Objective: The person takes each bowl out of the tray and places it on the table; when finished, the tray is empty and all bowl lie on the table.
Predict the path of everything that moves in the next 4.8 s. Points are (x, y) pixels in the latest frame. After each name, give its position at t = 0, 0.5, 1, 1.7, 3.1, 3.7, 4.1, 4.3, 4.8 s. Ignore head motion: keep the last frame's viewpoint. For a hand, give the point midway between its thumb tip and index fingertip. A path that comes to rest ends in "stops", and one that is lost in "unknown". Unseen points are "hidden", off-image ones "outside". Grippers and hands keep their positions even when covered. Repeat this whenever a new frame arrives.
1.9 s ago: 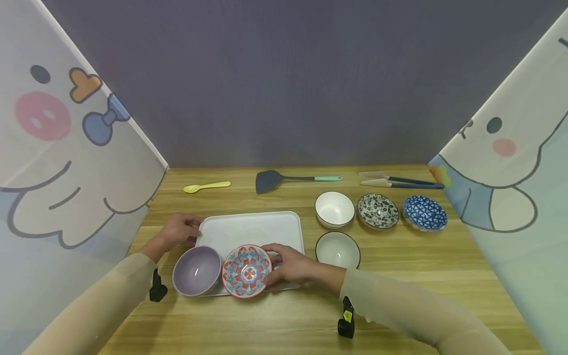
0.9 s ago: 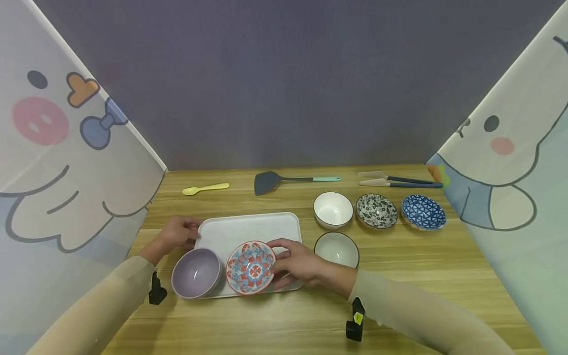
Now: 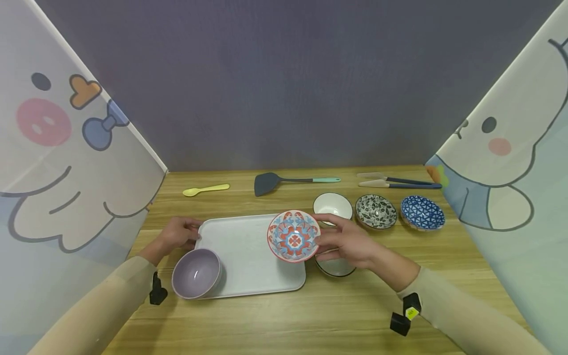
red and blue floral patterned bowl: (294, 236) (342, 232) (382, 238) (386, 254) stops
right hand: (314, 232) (367, 230) (410, 241) (413, 259) (420, 252) (368, 218) (302, 219) (274, 232) (237, 258)

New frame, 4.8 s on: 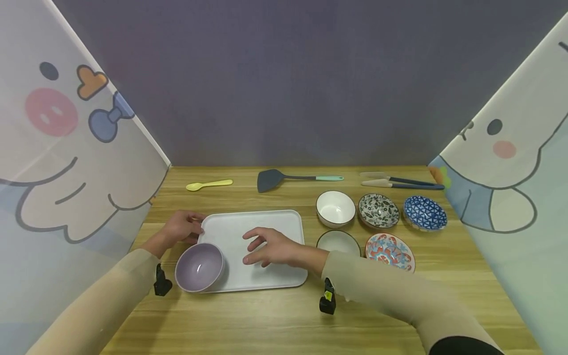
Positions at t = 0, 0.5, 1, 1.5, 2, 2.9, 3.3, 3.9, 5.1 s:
purple bowl: (200, 267) (200, 267) (200, 267) (200, 267) (201, 270) (219, 270) (228, 259) (252, 245) (372, 214)
right hand: (240, 254) (220, 261) (213, 263) (210, 264) (213, 267) (231, 264) (241, 254) (267, 239) (394, 214)

